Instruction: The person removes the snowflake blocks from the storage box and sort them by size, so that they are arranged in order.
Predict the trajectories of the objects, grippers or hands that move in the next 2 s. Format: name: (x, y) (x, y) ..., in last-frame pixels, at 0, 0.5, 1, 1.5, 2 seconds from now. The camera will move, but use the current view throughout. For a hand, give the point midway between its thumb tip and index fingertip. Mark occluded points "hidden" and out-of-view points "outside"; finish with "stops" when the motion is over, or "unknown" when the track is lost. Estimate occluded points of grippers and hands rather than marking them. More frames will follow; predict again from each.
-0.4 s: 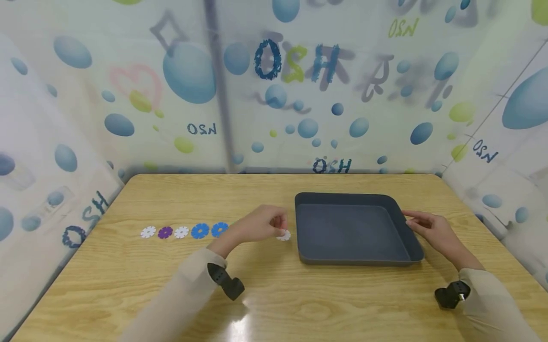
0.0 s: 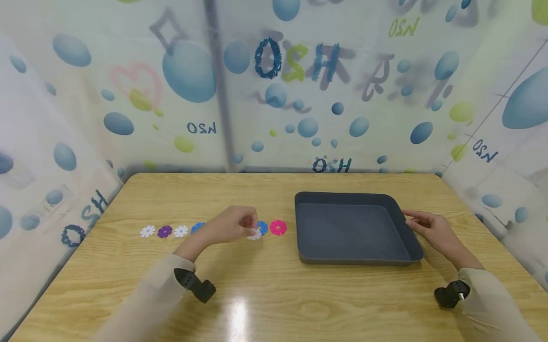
small white snowflake block: (253, 234) (201, 229) (147, 225) (127, 230) (131, 228)
left hand: (249, 232) (196, 225) (140, 220) (120, 227) (124, 226)

